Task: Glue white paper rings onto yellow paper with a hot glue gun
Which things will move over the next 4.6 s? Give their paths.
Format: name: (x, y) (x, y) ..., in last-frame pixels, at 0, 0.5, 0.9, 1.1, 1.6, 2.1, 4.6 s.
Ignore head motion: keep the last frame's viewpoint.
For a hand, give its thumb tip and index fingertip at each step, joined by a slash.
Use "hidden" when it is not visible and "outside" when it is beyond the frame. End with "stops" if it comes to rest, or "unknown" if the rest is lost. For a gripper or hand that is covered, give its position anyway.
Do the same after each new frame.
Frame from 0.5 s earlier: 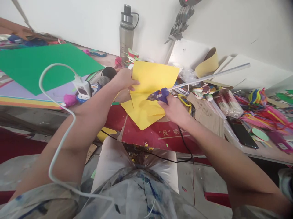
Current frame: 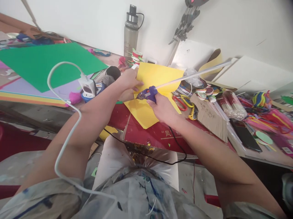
blue hot glue gun: (148, 94) (149, 95) (166, 102) (180, 95) (180, 96) (180, 94) (221, 122)
folded yellow paper sheet: (156, 85) (156, 88) (156, 90) (156, 90) (156, 91) hidden (157, 102)
right hand: (150, 101)/(149, 99) (151, 102)/(150, 100) (165, 108)/(164, 106) (177, 102)/(176, 102) (177, 101)/(176, 101) (174, 101)/(175, 102) (177, 94)/(172, 92)

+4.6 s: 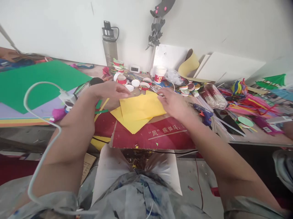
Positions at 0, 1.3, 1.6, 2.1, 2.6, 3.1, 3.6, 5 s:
folded yellow paper sheet: (142, 106) (138, 105) (137, 106) stops
left hand: (129, 99)/(131, 97) (140, 111)/(142, 99) (141, 114)/(139, 102) (141, 115)/(137, 101) (139, 114)/(133, 99) (141, 114)/(133, 100) (140, 113)/(132, 99) (130, 104)/(130, 101)
right hand: (158, 96)/(155, 94) (136, 104)/(139, 96) (139, 102)/(141, 96) (142, 100)/(148, 93) (134, 106)/(136, 98) (140, 104)/(142, 96) (134, 104)/(138, 95) (137, 103)/(140, 95)

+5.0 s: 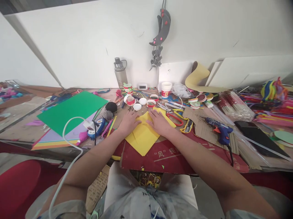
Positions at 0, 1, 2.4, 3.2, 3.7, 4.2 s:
folded yellow paper sheet: (146, 124) (148, 122) (157, 100) (149, 106) (145, 122) (146, 124)
yellow paper piece: (143, 144) (143, 144) (146, 132) (145, 135) stops
left hand: (140, 121)/(140, 118) (139, 112)/(135, 114) (140, 126)/(135, 122) unknown
right hand: (146, 120)/(149, 112) (158, 111)/(159, 113) (172, 98)/(172, 98) (163, 103)/(164, 103) (158, 118)/(160, 110) (152, 135)/(149, 127)

